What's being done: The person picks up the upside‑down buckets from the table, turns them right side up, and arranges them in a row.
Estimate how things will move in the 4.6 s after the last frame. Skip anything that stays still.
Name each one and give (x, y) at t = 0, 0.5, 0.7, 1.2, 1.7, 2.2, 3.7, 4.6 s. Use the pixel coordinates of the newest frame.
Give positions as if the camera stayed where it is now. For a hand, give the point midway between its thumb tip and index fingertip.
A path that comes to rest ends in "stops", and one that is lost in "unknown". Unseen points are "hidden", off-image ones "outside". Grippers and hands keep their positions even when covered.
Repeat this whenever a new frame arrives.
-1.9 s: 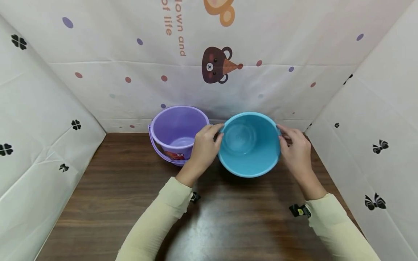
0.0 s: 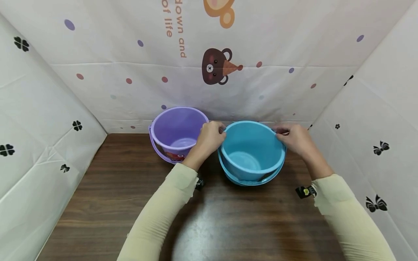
blue plastic bucket: (251, 153) (252, 153) (251, 153) (251, 153) (251, 152) (250, 149) (247, 137) (248, 136)
left hand: (227, 130) (228, 129) (228, 131) (225, 142) (226, 143) (227, 139) (225, 124) (226, 123)
right hand: (277, 132) (280, 132) (282, 134) (285, 145) (282, 145) (282, 141) (278, 129) (279, 128)

